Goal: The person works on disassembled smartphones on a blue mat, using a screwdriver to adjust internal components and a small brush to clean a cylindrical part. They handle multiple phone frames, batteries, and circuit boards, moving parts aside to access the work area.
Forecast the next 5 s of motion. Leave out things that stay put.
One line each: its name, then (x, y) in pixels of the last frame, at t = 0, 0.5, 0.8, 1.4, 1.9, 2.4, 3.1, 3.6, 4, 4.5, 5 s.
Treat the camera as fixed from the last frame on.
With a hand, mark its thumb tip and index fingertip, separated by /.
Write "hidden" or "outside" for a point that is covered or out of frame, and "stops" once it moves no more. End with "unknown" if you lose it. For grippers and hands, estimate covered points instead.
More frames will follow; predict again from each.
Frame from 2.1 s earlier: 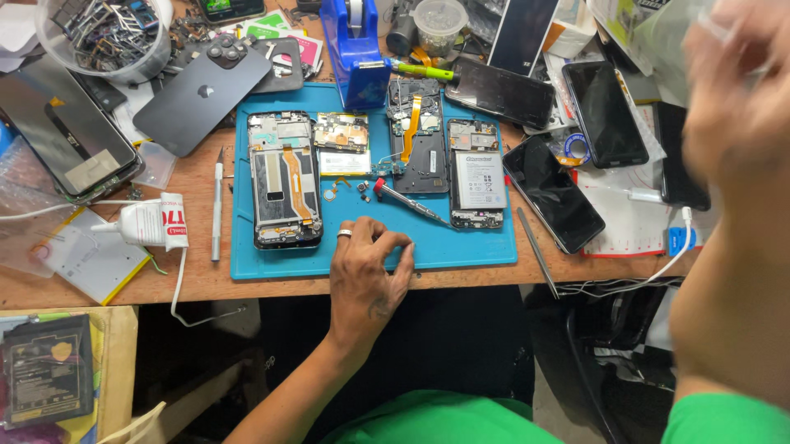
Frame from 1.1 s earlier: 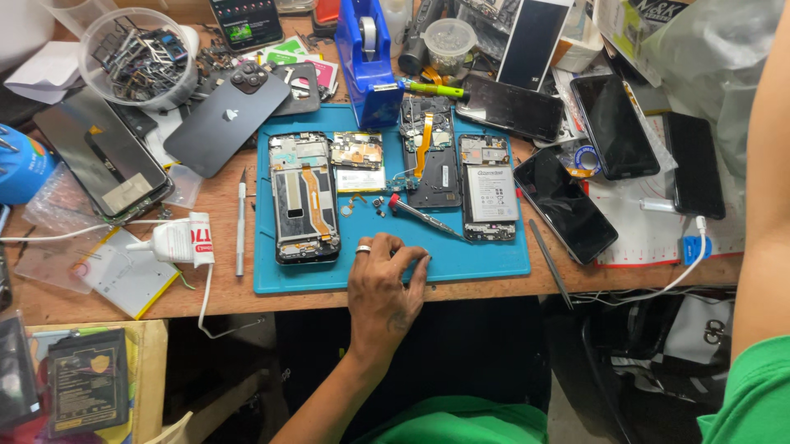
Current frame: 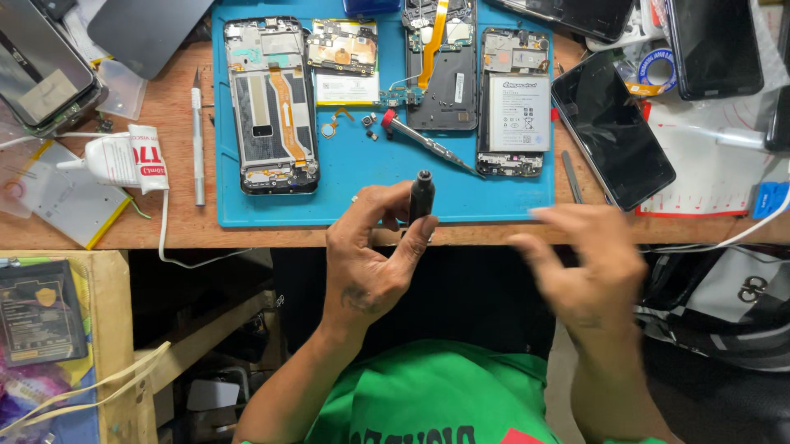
black cylindrical marker barrel: (421, 200) (418, 198) (425, 217) (415, 217) (390, 210) stops
metal tweezers: (571, 179) (600, 197) (604, 217) (568, 283) (551, 264) (596, 199) (564, 177) stops
black phone screen with red tab: (612, 130) (612, 130) (612, 130) (612, 130) (612, 130) (612, 130) (612, 127) (613, 129) (664, 127) (622, 131) (611, 124)
left hand: (437, 222)/(426, 189) (436, 218)/(423, 189) (441, 231)/(434, 198) (424, 228)/(430, 198) (389, 219)/(406, 194) (389, 215)/(399, 188) (397, 219)/(403, 197) (397, 221)/(403, 197) (392, 219)/(397, 195) (389, 217)/(394, 189) (398, 217)/(400, 191)
right hand: (523, 240)/(548, 222) (608, 229)/(622, 231) (590, 254)/(581, 237) (527, 266)/(536, 250) (529, 342)/(540, 220) (582, 213)/(600, 177) (594, 176)/(648, 134) (588, 173)/(670, 116) (649, 172)/(731, 122) (600, 171)/(677, 133) (585, 167)/(652, 141)

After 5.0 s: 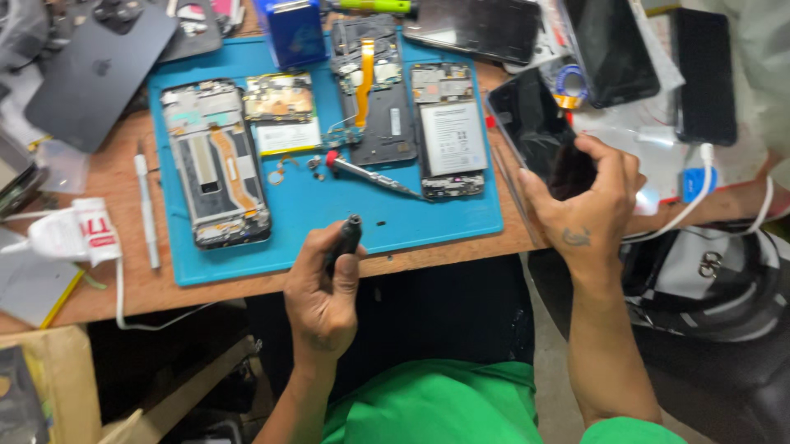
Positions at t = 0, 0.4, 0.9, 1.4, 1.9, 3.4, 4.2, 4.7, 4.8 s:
black cylindrical marker barrel: (344, 243) (351, 242) (238, 299) (207, 334) (210, 341) (344, 251) stops
silver craft knife: (147, 206) (147, 206) (147, 206) (133, 227) (120, 252) (438, 259) (436, 258) (433, 266) (423, 274)
left hand: (353, 252)/(353, 227) (358, 251)/(356, 227) (257, 314)/(245, 279) (228, 338)/(207, 320) (238, 336)/(204, 328) (356, 253)/(360, 229) stops
right hand: (526, 177)/(579, 147) (524, 183)/(570, 157) (302, 217)/(292, 203) (138, 190)/(116, 197) (138, 220)/(122, 211) (412, 268)/(404, 246) (411, 267)/(403, 246) (398, 277)/(391, 256) (393, 284)/(386, 266)

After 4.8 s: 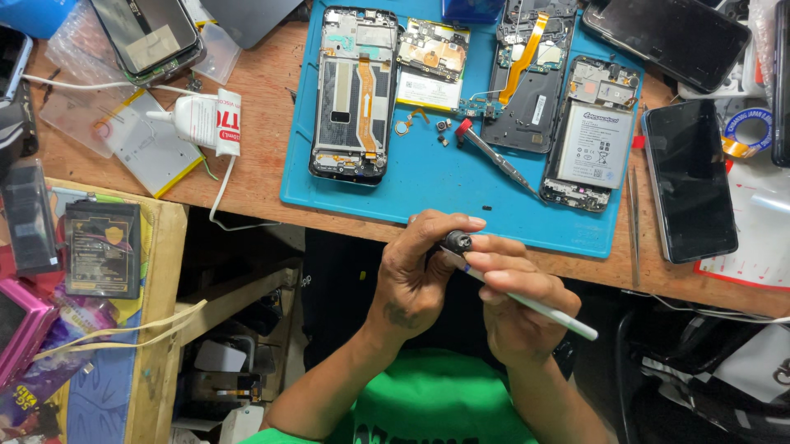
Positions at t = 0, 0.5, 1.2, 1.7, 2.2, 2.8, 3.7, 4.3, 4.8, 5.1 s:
black cylindrical marker barrel: (453, 243) (451, 244) (454, 246) (455, 244) (415, 240) (368, 283) (438, 261) (446, 258) stops
silver craft knife: (525, 297) (545, 296) (544, 296) (535, 309) (547, 290) (539, 294) (566, 288) (583, 275) (569, 298) (568, 310)
left hand: (464, 250)/(474, 227) (464, 254)/(474, 225) (464, 253)/(478, 226) (461, 252)/(475, 226) (443, 261)/(456, 226) (432, 275)/(407, 261) (443, 270)/(460, 228) (446, 267)/(459, 235) (452, 262)/(459, 229) (450, 264)/(457, 228)
right hand: (490, 296)/(492, 276) (513, 295)/(518, 271) (511, 291)/(515, 269) (501, 306)/(504, 288) (520, 294)/(524, 268) (510, 297)/(516, 273) (524, 289)/(532, 274) (531, 280)/(541, 272) (521, 294)/(538, 280) (519, 302)/(539, 279)

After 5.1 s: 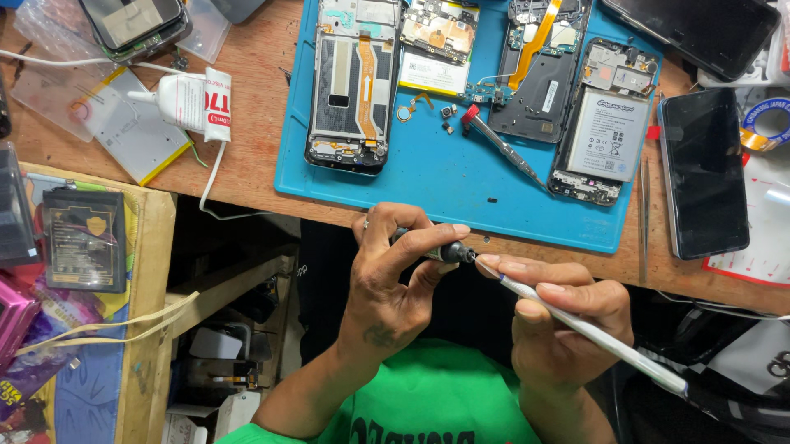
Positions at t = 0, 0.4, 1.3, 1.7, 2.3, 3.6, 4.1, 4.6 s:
black cylindrical marker barrel: (444, 252) (443, 253) (445, 256) (449, 256) (453, 257) (454, 271) (460, 288) (443, 270)
silver craft knife: (583, 327) (589, 325) (623, 286) (586, 280) (557, 265) (693, 322) (571, 317) (632, 313)
left hand: (451, 263)/(461, 228) (446, 261)/(458, 230) (450, 266)/(464, 230) (456, 265)/(472, 229) (452, 263)/(477, 228) (450, 277)/(475, 240) (443, 298)/(477, 259) (440, 276)/(457, 246)
right hand: (525, 310)/(547, 284) (530, 307)/(555, 284) (586, 295)/(592, 271) (546, 287)/(564, 264) (518, 266)/(539, 254) (613, 282)/(568, 270) (482, 286)/(483, 271) (566, 276)/(539, 300)

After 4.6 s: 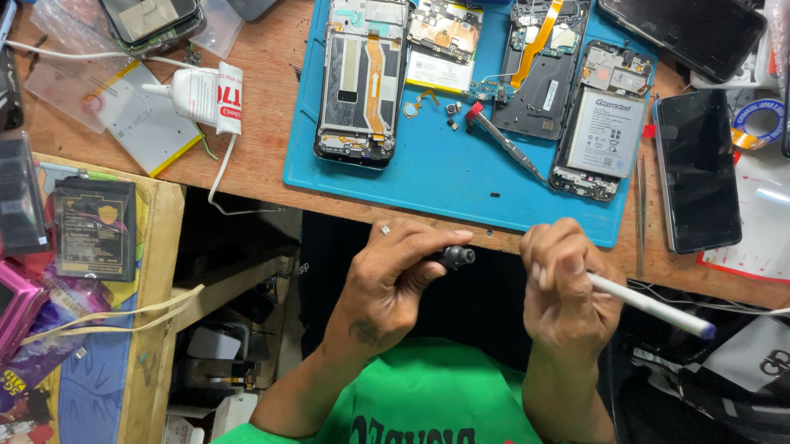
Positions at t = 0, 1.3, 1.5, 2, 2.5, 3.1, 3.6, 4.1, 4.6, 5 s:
black cylindrical marker barrel: (452, 258) (398, 220) (409, 226) (432, 244) (443, 242) (458, 249) (453, 242) stops
silver craft knife: (632, 297) (445, 276) (449, 279) (443, 282) hidden hidden hidden hidden hidden hidden
left hand: (449, 264)/(465, 235) (377, 216)/(388, 182) (387, 218)/(399, 174) (411, 229)/(438, 188) (430, 238)/(447, 203) (379, 244)/(402, 235) (471, 263)/(466, 221) (471, 266)/(468, 226) stops
right hand: (570, 263)/(543, 288) (464, 296)/(450, 282) (459, 291)/(447, 278) (446, 286)/(442, 273) (453, 287)/(448, 266) (456, 288)/(458, 267) stops

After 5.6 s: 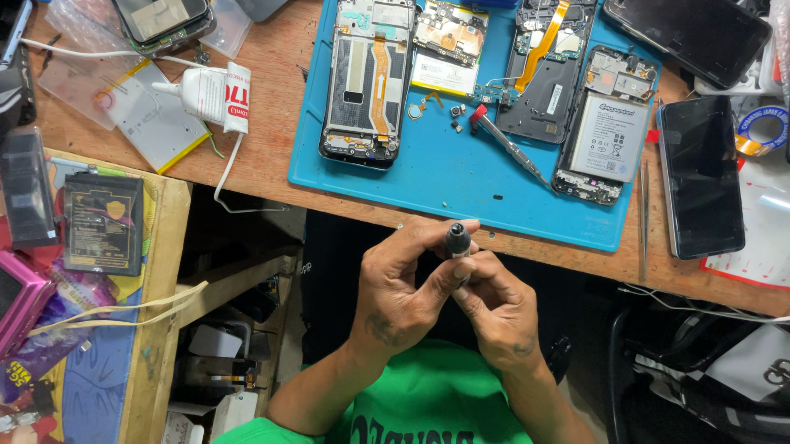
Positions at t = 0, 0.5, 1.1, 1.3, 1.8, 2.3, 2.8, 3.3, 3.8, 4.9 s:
black cylindrical marker barrel: (457, 242) (442, 230) (442, 188) (436, 203) (449, 210) (452, 222) (475, 219) (471, 218) (471, 219) (444, 215)
silver craft knife: hidden (468, 301) (590, 247) (509, 221) (536, 227) (525, 253) (698, 259) (624, 255) (605, 250) (613, 236)
left hand: (469, 265)/(467, 224) (465, 250)/(449, 212) (456, 202)/(464, 184) (465, 206)/(464, 192) (489, 211)/(482, 198) (496, 220)/(493, 216) (499, 208)/(486, 200) (497, 209)/(488, 200) (496, 209)/(486, 200) (486, 211)/(481, 206)
right hand: (452, 291)/(451, 271) (462, 324)/(458, 313) (562, 242)/(558, 224) (509, 216)/(513, 192) (517, 211)/(520, 207) (512, 219)/(518, 215) (685, 270)/(645, 234) (595, 263)/(600, 242) (574, 256)/(579, 238) (611, 241)/(597, 227)

